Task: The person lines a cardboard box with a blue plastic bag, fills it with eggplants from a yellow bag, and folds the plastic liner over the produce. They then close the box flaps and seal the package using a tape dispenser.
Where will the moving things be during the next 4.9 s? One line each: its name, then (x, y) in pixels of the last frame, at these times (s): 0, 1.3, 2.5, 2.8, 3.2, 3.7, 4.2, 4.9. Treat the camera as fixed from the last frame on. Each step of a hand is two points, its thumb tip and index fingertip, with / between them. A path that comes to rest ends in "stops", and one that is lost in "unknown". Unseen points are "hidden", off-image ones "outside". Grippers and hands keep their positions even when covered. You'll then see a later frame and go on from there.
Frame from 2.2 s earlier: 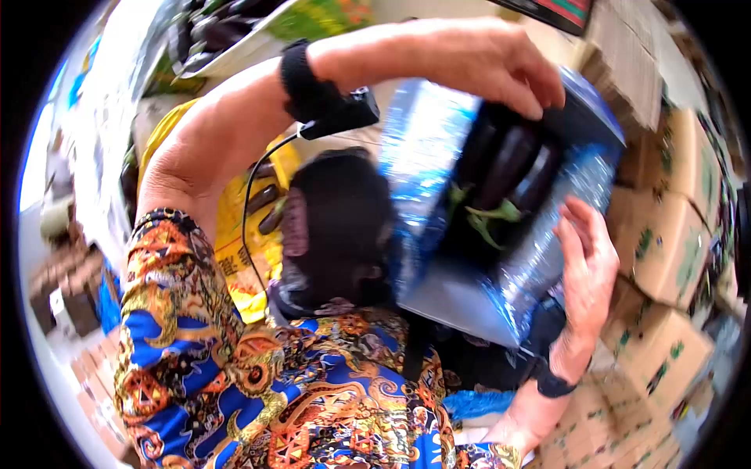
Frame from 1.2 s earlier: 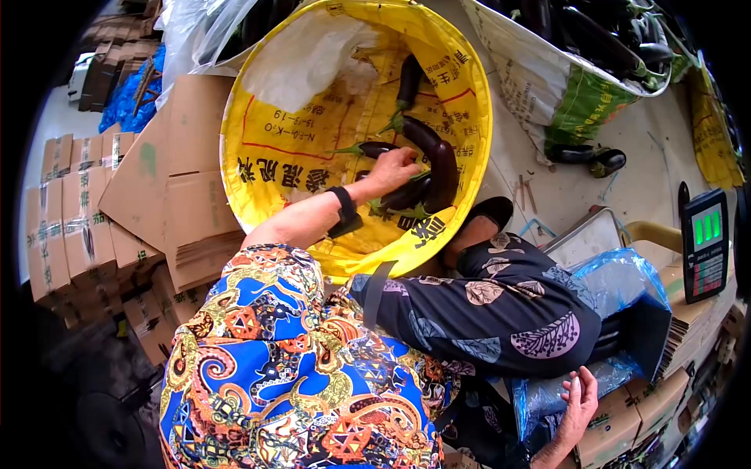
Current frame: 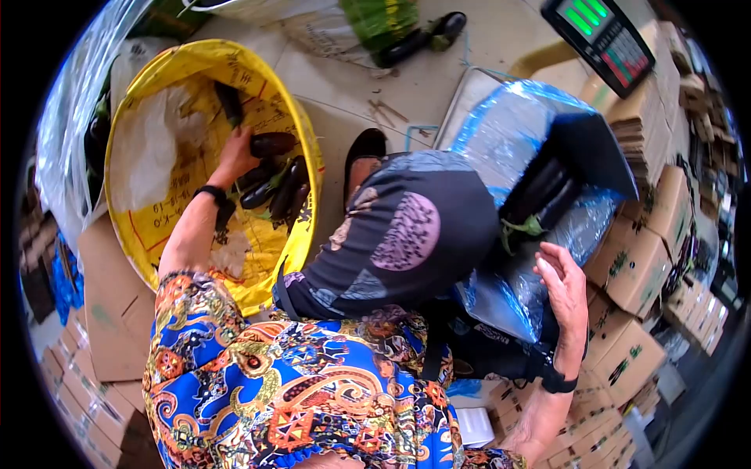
large curved eggplant: (270, 144) (534, 256) (471, 243) (475, 249) (473, 252) (495, 262) (488, 263) (494, 266)
left hand: (255, 158)/(251, 129) (591, 221)/(581, 166) (465, 227)/(475, 230) (472, 239)/(479, 236) (474, 227)/(476, 222) (481, 238)/(487, 229) (458, 262)/(473, 239) (464, 266)/(483, 241)
right hand: (542, 263)/(543, 249) (562, 295)/(550, 283) (516, 294)/(521, 279) (517, 293)/(522, 277) (520, 287)/(526, 271) (542, 281)/(547, 269) (537, 279)/(542, 267) (534, 283)/(540, 269)

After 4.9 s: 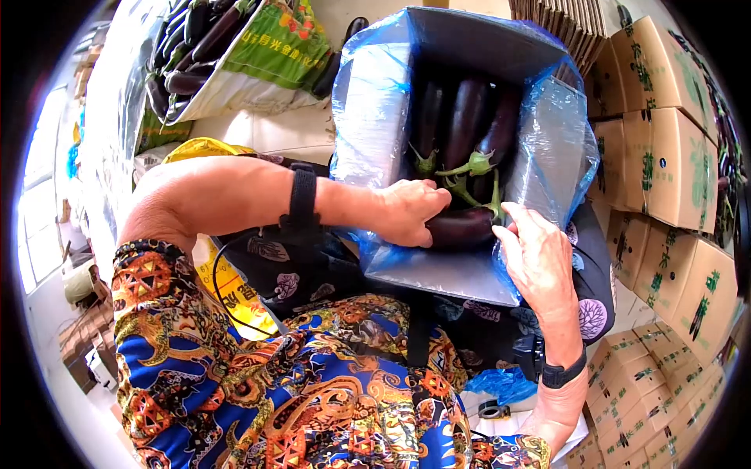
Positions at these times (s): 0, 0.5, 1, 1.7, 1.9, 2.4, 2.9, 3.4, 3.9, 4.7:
large curved eggplant: (455, 227) (461, 220) (460, 211) (458, 223) (422, 221) (427, 220) (423, 227) (461, 77) (453, 182) (459, 226)
left hand: (423, 239)/(441, 206) (427, 236)/(437, 205) (433, 232)/(436, 204) (430, 231)/(427, 219) (465, 183)/(470, 157) (277, 125)/(290, 110) (305, 115)/(326, 91) (492, 157)/(479, 112) (398, 168)/(442, 146) (436, 220)/(452, 210)
right hand: (502, 230)/(509, 210) (502, 230)/(512, 209) (495, 230)/(505, 208) (488, 221)/(490, 206) (495, 207)/(498, 189) (469, 228)/(460, 211) (471, 259)/(470, 225) (478, 171)/(487, 128) (528, 192)/(532, 191) (503, 198)/(512, 189)

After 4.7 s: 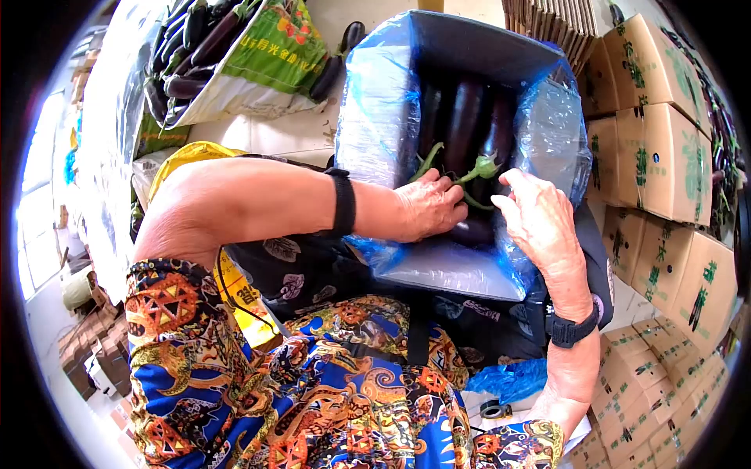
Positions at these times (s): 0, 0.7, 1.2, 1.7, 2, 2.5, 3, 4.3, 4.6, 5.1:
large curved eggplant: (458, 225) (428, 219) (428, 219) (428, 219) (428, 219) (428, 219) (428, 219) (428, 219) (428, 219) hidden
long eggplant with green stem: hidden hidden (294, 226) (295, 229) (243, 213) (345, 173) (484, 167) (428, 185) stops
short plump eggplant: hidden hidden (280, 240) (280, 240) (280, 240) (280, 240) (280, 240) (252, 205) (256, 153) (466, 210)
left hand: (436, 220)/(450, 211) (266, 99)/(282, 72) (290, 255)/(284, 246) (308, 248)/(299, 242) (250, 243)/(251, 226) (280, 175)/(292, 140) (254, 152)/(266, 136) (266, 225)/(256, 211) (244, 171)/(232, 106) (454, 207)/(467, 204)
right hand: (500, 197)/(509, 187) (492, 199)/(475, 174) (488, 200)/(472, 169) (463, 225)/(447, 194) (456, 204)/(444, 175) (384, 205)/(354, 121) (469, 179)/(485, 167) (441, 217)/(459, 195) (478, 214)/(485, 202) (491, 246)/(497, 232)

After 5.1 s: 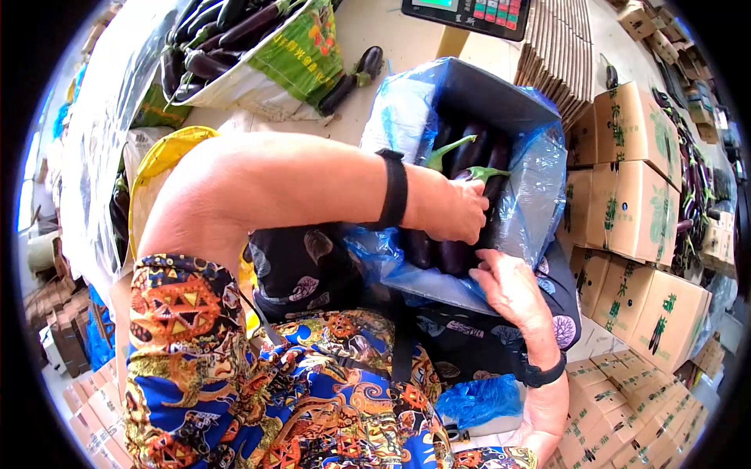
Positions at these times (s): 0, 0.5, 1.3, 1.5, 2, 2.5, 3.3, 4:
long eggplant with green stem: (420, 229) (420, 229) (420, 229) (420, 229) (420, 229) (420, 229) (425, 221) (429, 214)
short plump eggplant: (458, 238) (461, 197) (461, 197) (461, 197) (456, 220) (466, 204) (506, 146) (205, 165)
left hand: (446, 234)/(458, 233) (425, 281)/(447, 267) (431, 259)/(447, 246) (421, 227)/(442, 215) (453, 169)/(474, 144) (472, 180)/(481, 134) (505, 173)/(503, 103) (209, 159)/(198, 134)
right hand: (478, 271)/(482, 260) (550, 195)/(543, 184) (549, 181)/(543, 175) (515, 196)/(512, 197) (450, 219)/(471, 207) (450, 225)/(475, 202) (492, 193)/(500, 164) (418, 215)/(456, 205)

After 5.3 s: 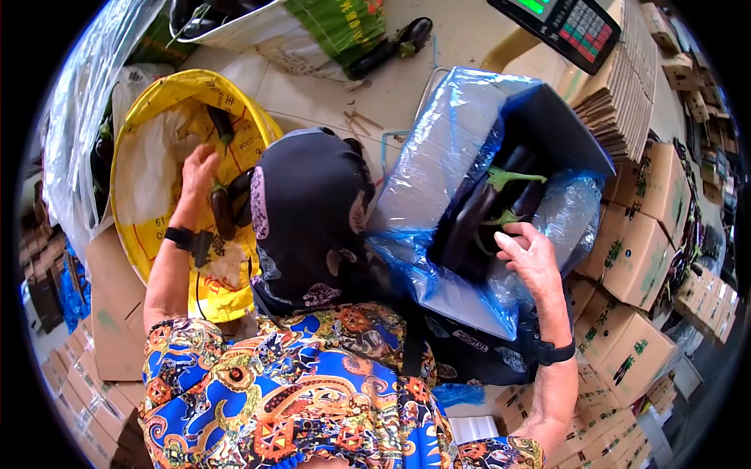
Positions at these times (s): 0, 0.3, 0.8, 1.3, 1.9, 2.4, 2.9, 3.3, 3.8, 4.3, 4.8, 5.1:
blue plastic liner bag: (493, 205) (493, 205) (492, 200) (493, 201) (482, 207) (473, 208) (481, 235) (470, 224) (480, 247) (520, 224) (505, 194) (495, 201)
left hand: (216, 154)/(214, 147) (356, 45)/(365, 26) (527, 87)/(528, 73) (527, 72)/(528, 64) (487, 79)/(497, 49) (465, 90)/(457, 83) (421, 229)/(468, 168) (424, 290)/(421, 290) (437, 284)/(429, 273) (490, 268)/(494, 241) (490, 239)/(527, 229) (455, 191)/(482, 193)
right hand: (500, 233)/(506, 229) (588, 220)/(601, 213) (611, 174)/(610, 172) (587, 172)/(592, 164) (569, 237)/(594, 218) (535, 264)/(546, 257) (530, 309)/(548, 286) (493, 311)/(498, 310) (507, 329)/(504, 311) (526, 302)/(525, 295) (484, 241)/(487, 220) (489, 234)/(487, 217)

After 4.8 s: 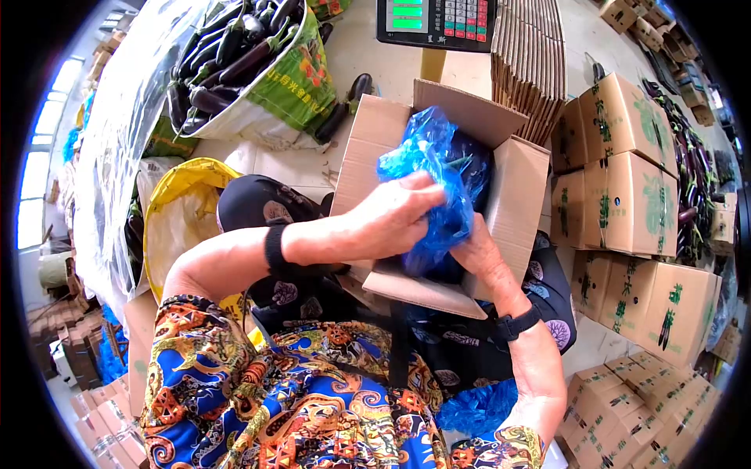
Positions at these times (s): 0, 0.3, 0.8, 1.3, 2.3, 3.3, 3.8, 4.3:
cardboard box: (444, 199) (444, 199) (444, 199) (444, 199) (433, 197) (437, 204) (442, 205) (422, 195)
blue plastic liner bag: (437, 188) (437, 199) (440, 192) (442, 177) (433, 218) (444, 227) (444, 227) hidden
left hand: (416, 224)/(447, 204) (391, 201)/(418, 195) (415, 255)/(412, 254) (474, 242)/(478, 235) (466, 165)/(484, 149) (442, 190)/(460, 158) (454, 210)/(457, 163) (443, 202)/(458, 164)
right hand: (432, 236)/(430, 217) (431, 227)/(427, 214) (445, 185)/(444, 183) (433, 205)/(430, 201) (432, 250)/(434, 244) (440, 302)/(438, 282) (500, 227)/(547, 200) (420, 299)/(459, 231)

